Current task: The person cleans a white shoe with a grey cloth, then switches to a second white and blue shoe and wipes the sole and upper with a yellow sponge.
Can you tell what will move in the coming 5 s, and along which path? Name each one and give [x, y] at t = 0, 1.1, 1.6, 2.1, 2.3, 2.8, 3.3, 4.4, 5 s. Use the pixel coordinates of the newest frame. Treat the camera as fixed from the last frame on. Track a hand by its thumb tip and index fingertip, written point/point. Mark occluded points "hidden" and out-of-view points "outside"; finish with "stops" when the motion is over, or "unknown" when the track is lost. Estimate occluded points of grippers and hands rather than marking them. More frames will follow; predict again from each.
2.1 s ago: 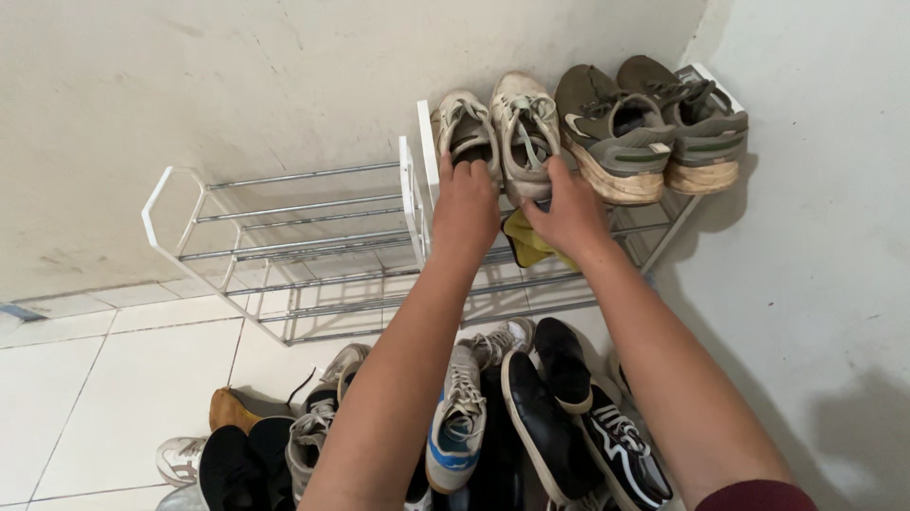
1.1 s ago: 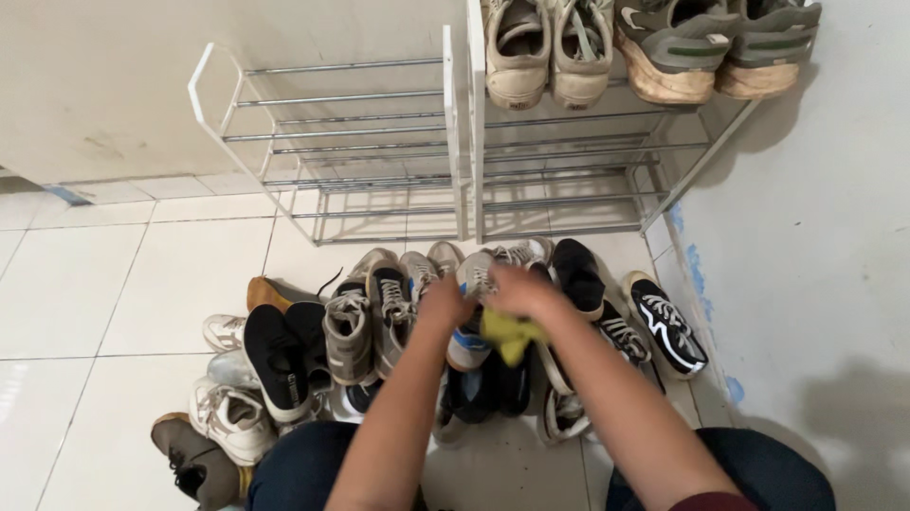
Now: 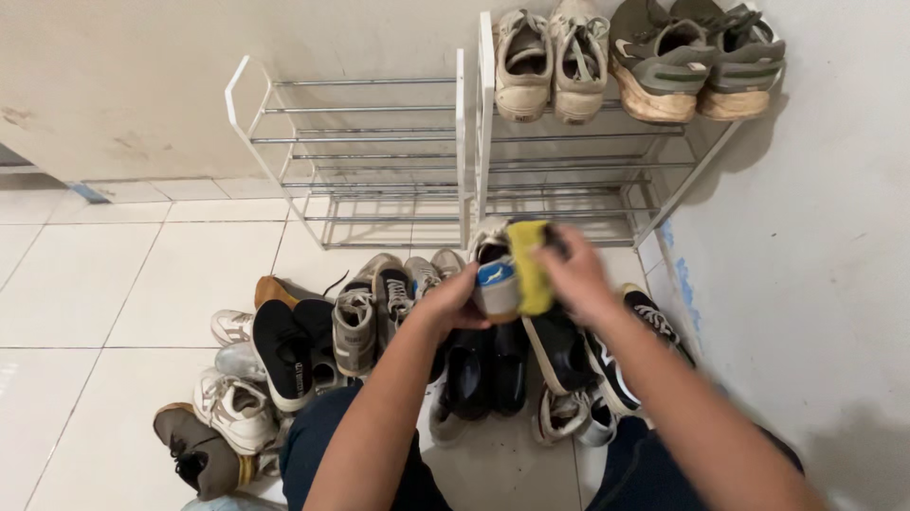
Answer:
white and blue sneaker with gum sole: [495, 277] [555, 280] [536, 262] [535, 278] [545, 277] [529, 282] [519, 287] [518, 290] [528, 282]
yellow and grey cleaning cloth: [533, 265] [619, 231] [597, 230] [579, 253] [542, 265] [544, 264] [557, 258] [559, 262] [546, 268]
left hand: [478, 267]/[495, 290] [511, 340]/[516, 273] [491, 298]/[491, 264] [500, 306]/[496, 258] [502, 309]/[497, 265] [497, 305]/[495, 257] stops
right hand: [536, 256]/[546, 234] [618, 221]/[598, 226] [600, 215]/[613, 188] [568, 229]/[571, 223] [514, 291]/[515, 265] [524, 286]/[526, 258] [531, 274]/[535, 250] [533, 283]/[536, 258] [514, 303]/[517, 269]

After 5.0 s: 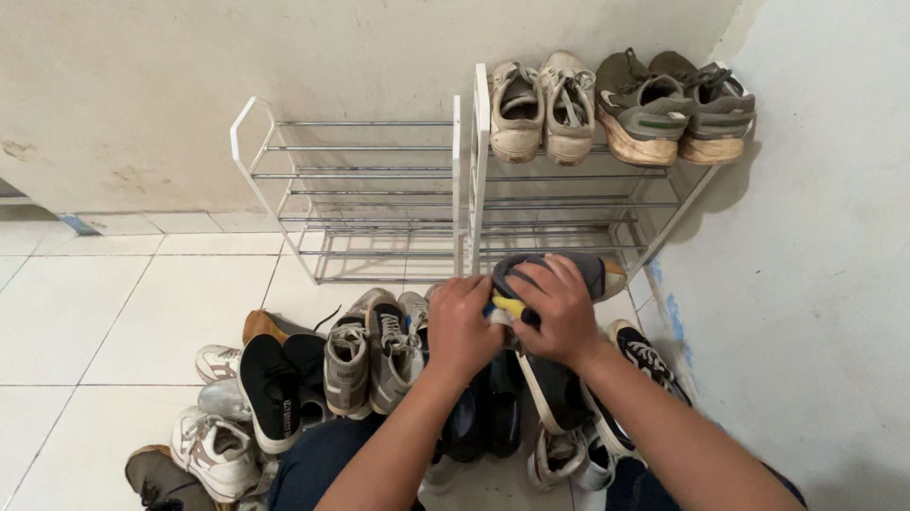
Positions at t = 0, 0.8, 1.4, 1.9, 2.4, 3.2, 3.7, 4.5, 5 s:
white and blue sneaker with gum sole: [526, 295] [541, 297] [494, 339] [492, 336] [482, 322] [502, 355] [490, 359] [480, 320] [482, 323]
yellow and grey cleaning cloth: [543, 281] [609, 231] [550, 287] [538, 287] [526, 305] [567, 257] [557, 261] [518, 306] [517, 307]
left hand: [493, 314]/[490, 274] [506, 338]/[502, 266] [475, 260]/[491, 267] [473, 263]/[484, 267] [445, 256]/[466, 261] [525, 294]/[515, 288] [515, 292]/[512, 293] [465, 252]/[476, 252] [466, 259]/[476, 260]
right hand: [512, 316]/[515, 282] [599, 228]/[599, 219] [540, 279]/[544, 241] [530, 276]/[520, 275] [516, 293]/[498, 299] [572, 250]/[549, 261] [555, 257]/[533, 266] [516, 299]/[502, 289] [509, 304]/[499, 295]

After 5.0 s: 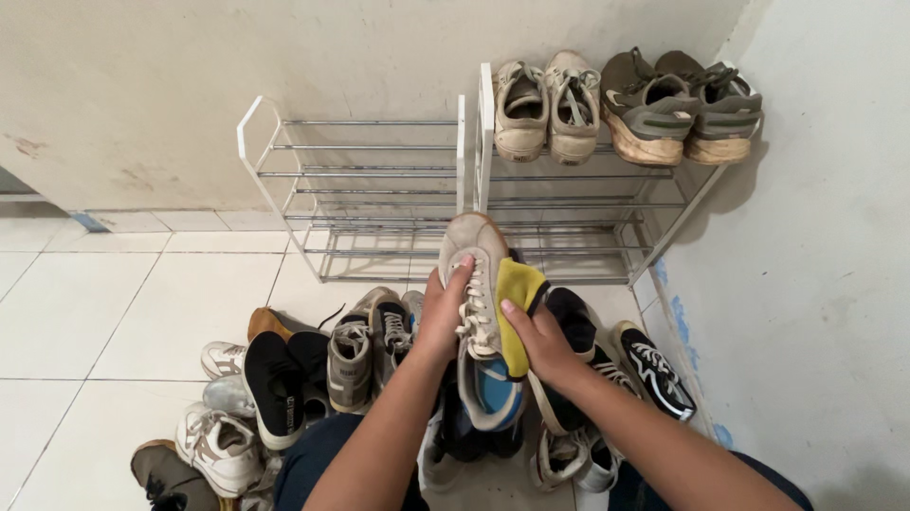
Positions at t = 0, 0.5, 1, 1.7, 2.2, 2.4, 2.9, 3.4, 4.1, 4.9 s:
white and blue sneaker with gum sole: [483, 322] [497, 350] [504, 363] [493, 369] [495, 368] [496, 365] [500, 364] [503, 338] [495, 369] [473, 298]
yellow and grey cleaning cloth: [519, 307] [555, 277] [559, 295] [564, 289] [556, 296] [573, 274] [562, 273] [546, 296] [535, 309] [514, 322]
left hand: [468, 258]/[478, 260] [505, 280]/[508, 285] [512, 289]/[527, 309] [540, 366]/[522, 316] [540, 361]/[519, 319] [539, 368]/[522, 316] [541, 361]/[525, 316] [526, 326]/[512, 296] [495, 296]/[496, 306] [475, 269]/[469, 270]
right hand: [511, 303]/[500, 295] [545, 282]/[523, 277] [540, 301]/[526, 277] [549, 281]/[544, 269] [539, 284]/[534, 271] [568, 256]/[554, 262] [560, 258]/[549, 261] [548, 277]/[531, 281] [519, 302]/[510, 299] [488, 323]/[503, 276]

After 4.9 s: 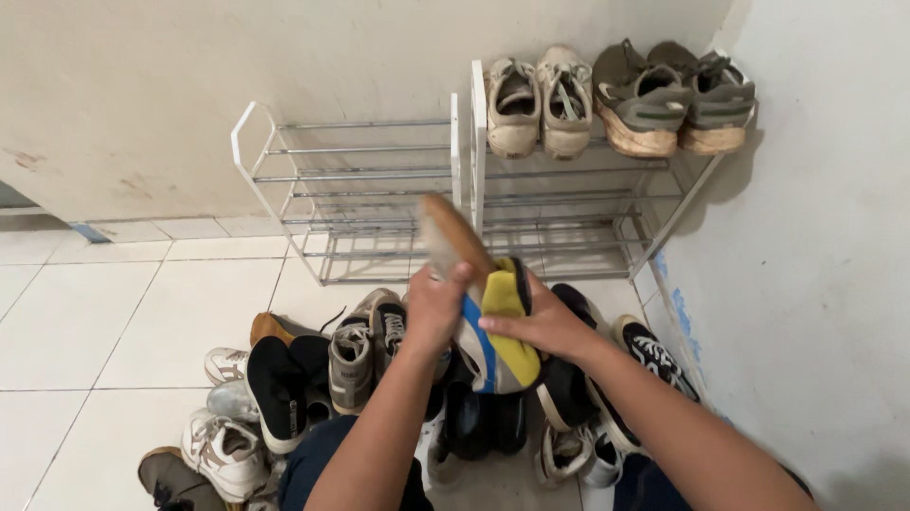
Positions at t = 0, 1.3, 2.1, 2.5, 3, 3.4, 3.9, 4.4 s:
white and blue sneaker with gum sole: [469, 295] [434, 280] [497, 298] [490, 322] [497, 363] [504, 370] [546, 304] [551, 317]
yellow and grey cleaning cloth: [510, 318] [509, 263] [545, 289] [562, 253] [492, 271] [528, 284] [607, 223] [603, 241]
left hand: [470, 266]/[465, 268] [462, 265]/[441, 259] [517, 338]/[504, 265] [485, 333]/[496, 279] [503, 323]/[516, 297] [536, 358]/[531, 328] [501, 279]/[572, 317] [544, 302]/[536, 267]
right hand: [484, 320]/[499, 273] [499, 291]/[512, 254] [541, 256]/[519, 268] [604, 224]/[557, 227] [501, 326]/[487, 269] [520, 289]/[527, 232] [624, 233]/[615, 208] [637, 221]/[624, 193]

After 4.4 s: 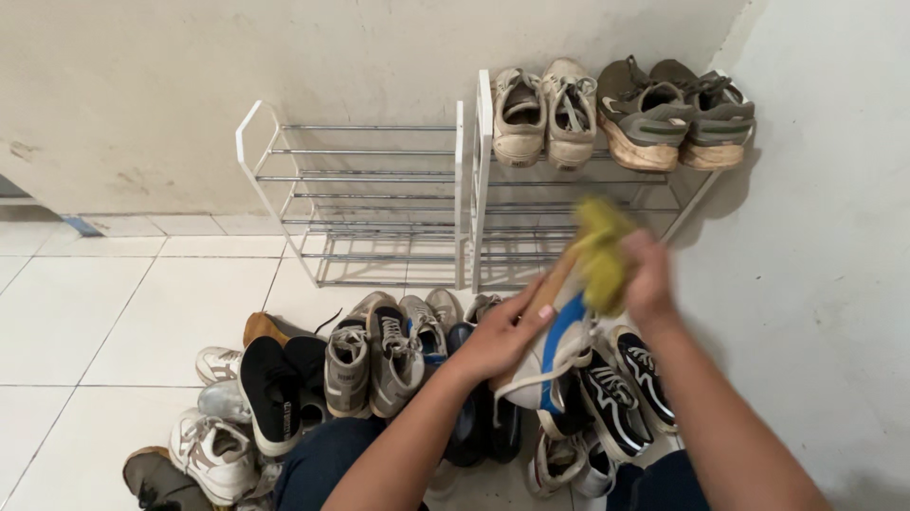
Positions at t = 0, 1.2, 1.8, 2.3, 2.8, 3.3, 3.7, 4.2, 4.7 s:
white and blue sneaker with gum sole: [550, 326] [545, 306] [552, 281] [505, 280] [537, 315] [532, 321] [498, 269] [500, 283] [513, 280]
yellow and grey cleaning cloth: [603, 253] [600, 249] [638, 222] [541, 258] [611, 244] [584, 253] [509, 332] [523, 308] [534, 332]
left hand: [544, 311]/[536, 277] [550, 334]/[539, 280] [505, 284]/[538, 295] [505, 293]/[505, 291] [529, 337]/[526, 337] [531, 348]/[514, 346] [501, 284]/[483, 308] [498, 288]/[490, 309] [513, 296]/[504, 323]
right hand: [637, 234]/[624, 207] [571, 243]/[587, 232] [612, 228]/[613, 214] [527, 296]/[541, 252] [618, 228]/[595, 228] [583, 239]/[576, 218] [506, 308]/[514, 293] [530, 289]/[505, 303] [534, 264]/[526, 253]

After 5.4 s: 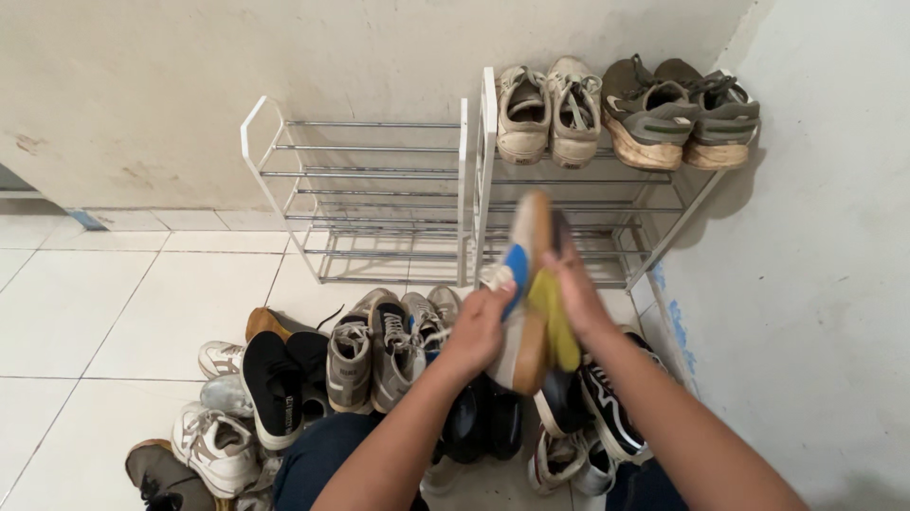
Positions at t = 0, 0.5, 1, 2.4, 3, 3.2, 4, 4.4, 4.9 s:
white and blue sneaker with gum sole: [522, 291] [489, 274] [511, 287] [528, 291] [521, 279] [486, 245] [517, 275] [542, 296] [507, 285]
yellow and grey cleaning cloth: [555, 305] [556, 288] [547, 282] [498, 349] [567, 289] [523, 345] [536, 310] [591, 263] [608, 282]
left hand: [508, 287]/[503, 316] [455, 259]/[481, 260] [480, 266]/[506, 270] [482, 278]/[501, 290] [510, 287]/[512, 306] [482, 268]/[489, 267] [517, 301]/[520, 297] [542, 315]/[523, 325] [515, 293]/[498, 303]
right hand: [548, 254]/[561, 219] [597, 241]/[581, 233] [562, 286]/[562, 227] [508, 381]/[501, 355] [583, 261]/[554, 259] [553, 306]/[514, 303] [538, 278]/[551, 237] [624, 226]/[627, 216] [648, 224]/[625, 223]

